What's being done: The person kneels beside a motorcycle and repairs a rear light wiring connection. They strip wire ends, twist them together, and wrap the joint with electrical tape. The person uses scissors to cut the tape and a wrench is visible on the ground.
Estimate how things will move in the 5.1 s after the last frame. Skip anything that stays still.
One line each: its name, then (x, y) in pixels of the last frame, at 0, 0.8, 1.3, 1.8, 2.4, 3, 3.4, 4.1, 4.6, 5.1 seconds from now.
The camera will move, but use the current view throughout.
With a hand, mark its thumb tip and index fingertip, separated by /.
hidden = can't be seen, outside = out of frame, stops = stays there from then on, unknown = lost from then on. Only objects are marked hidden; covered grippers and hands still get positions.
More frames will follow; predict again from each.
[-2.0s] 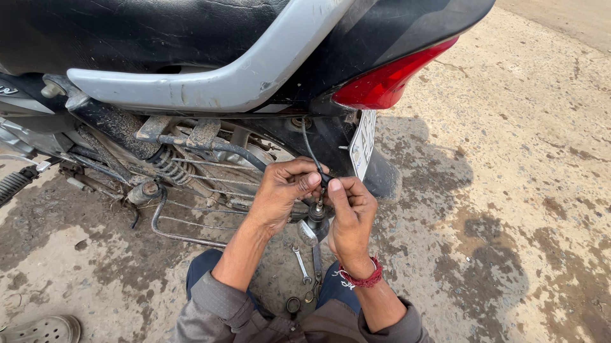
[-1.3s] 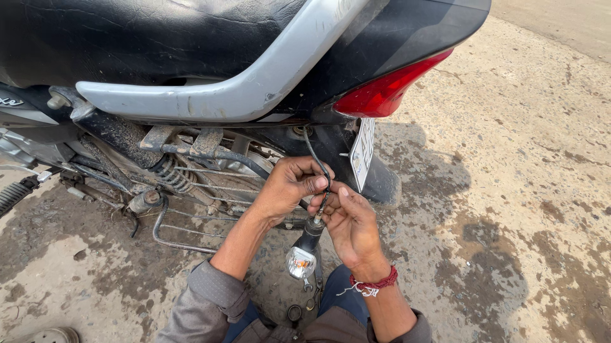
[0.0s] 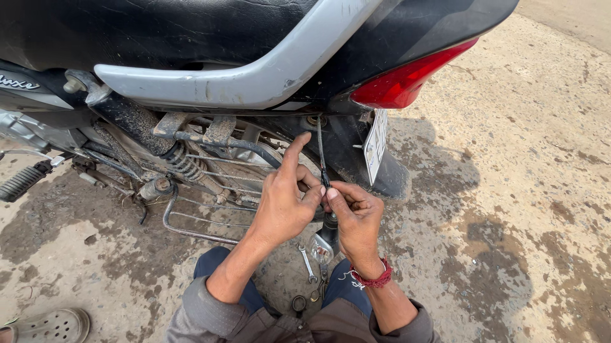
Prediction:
turn signal lamp with wire: (327, 238) (327, 247) (331, 246) (328, 237) (336, 226) (328, 232) (321, 228) (307, 220) (317, 231) (315, 239)
left hand: (317, 188)/(310, 140) (321, 179)/(336, 176) (324, 177)/(323, 174) (316, 176)/(319, 175) (330, 186)/(320, 181) (310, 178)/(315, 173) (327, 180)/(324, 191) (326, 181)/(320, 189) (325, 179)/(326, 192) (317, 171)/(323, 176)
right hand: (330, 191)/(328, 184) (337, 187)/(334, 187) (335, 191)/(334, 187) (330, 190)/(329, 186) (333, 188)/(333, 184) (333, 195)/(336, 188) (329, 195)/(335, 191) (352, 249)/(361, 228) (324, 215)/(327, 201) (321, 203)/(318, 202)

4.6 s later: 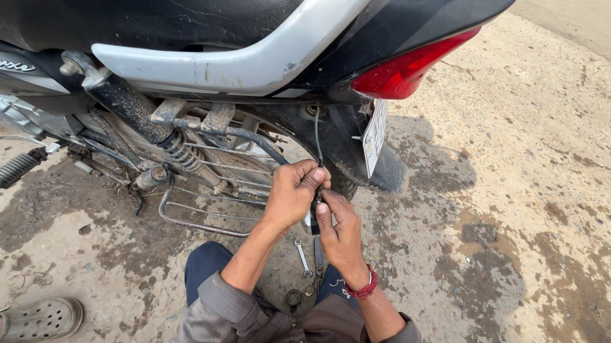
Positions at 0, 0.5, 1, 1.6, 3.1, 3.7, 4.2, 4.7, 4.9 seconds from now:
turn signal lamp with wire: (312, 221) (310, 229) (296, 216) (306, 222) hidden (299, 217) stops
roll of black electrical tape: (293, 298) (293, 298) (293, 298) (293, 298) (290, 305) (305, 267) (299, 264) (287, 268) (283, 270)
left hand: (323, 169)/(323, 182) (315, 161)/(321, 166) (301, 154)/(313, 167) (296, 153)/(305, 166) (304, 171)/(302, 181) (297, 281)/(292, 261) (286, 282)/(292, 275) (287, 281)/(286, 272) (276, 281)/(279, 276)
right hand: (320, 205)/(324, 192) (317, 193)/(315, 193) (327, 171)/(322, 164) (302, 137)/(294, 152) (296, 310)/(295, 306) (307, 295)/(307, 280) (298, 290)/(302, 279) (292, 289)/(299, 281) (290, 292)/(298, 281)

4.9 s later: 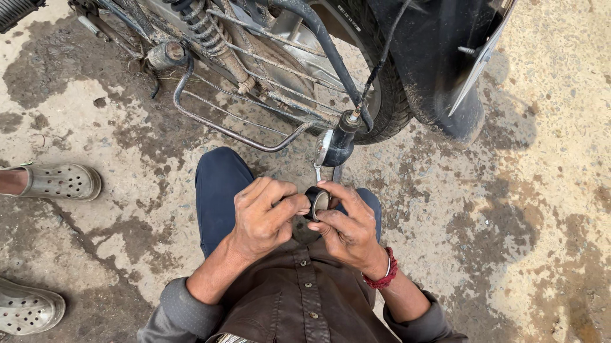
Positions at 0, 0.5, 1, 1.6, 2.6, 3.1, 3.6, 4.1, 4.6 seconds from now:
roll of black electrical tape: (316, 202) (319, 182) (318, 177) (307, 190) (318, 178) (319, 178) (320, 179) (326, 174) (330, 169)
left hand: (296, 208)/(302, 203) (307, 191)/(306, 176) (292, 198)/(293, 193) (294, 189)/(297, 181) (305, 188)/(306, 177) (306, 181)/(310, 165) (311, 186)/(310, 175) (296, 185)/(298, 151) (304, 171)/(305, 166)
right hand: (309, 222)/(321, 213) (316, 203)/(331, 197) (315, 196)/(333, 190) (306, 209)/(325, 199) (311, 201)/(331, 192) (313, 199)/(332, 191) (310, 200)/(331, 193) (316, 194)/(335, 187) (317, 187)/(330, 178)

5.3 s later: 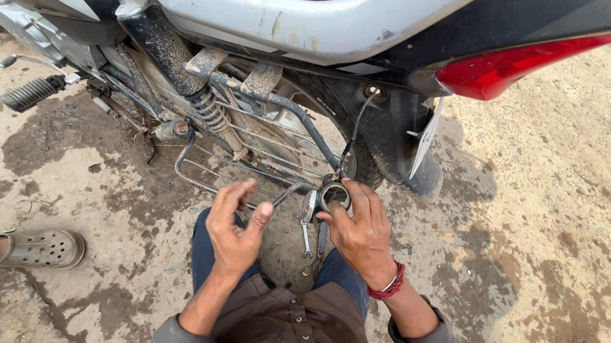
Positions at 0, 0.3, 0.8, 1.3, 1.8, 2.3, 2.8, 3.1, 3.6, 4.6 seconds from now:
turn signal lamp with wire: (329, 186) (329, 186) (329, 186) (329, 186) (329, 186) (329, 186) (329, 186) (337, 198) (347, 215) (335, 218)
roll of black electrical tape: (335, 197) (325, 194) (312, 220) (335, 317) (324, 302) (314, 288) stops
short strip of black tape: hidden hidden hidden hidden (247, 187) (208, 205) (387, 239) (397, 229) (372, 177) (366, 177)
left hand: (276, 206)/(260, 182) (322, 222)/(313, 203) (302, 235)/(293, 234) (257, 325)/(262, 333) (208, 206)/(248, 179) (170, 256)/(205, 206) (314, 200)/(314, 171) (357, 171)/(348, 157) (355, 175)/(360, 166) (354, 176)/(359, 168)
right hand: (318, 214)/(335, 205) (327, 210)/(332, 200) (299, 250)/(319, 231) (385, 322)/(341, 333) (283, 269)/(284, 264) (283, 232)/(276, 214) (383, 245)/(382, 249) (392, 235)/(389, 232) (374, 179)/(372, 180) (359, 179)/(363, 187)

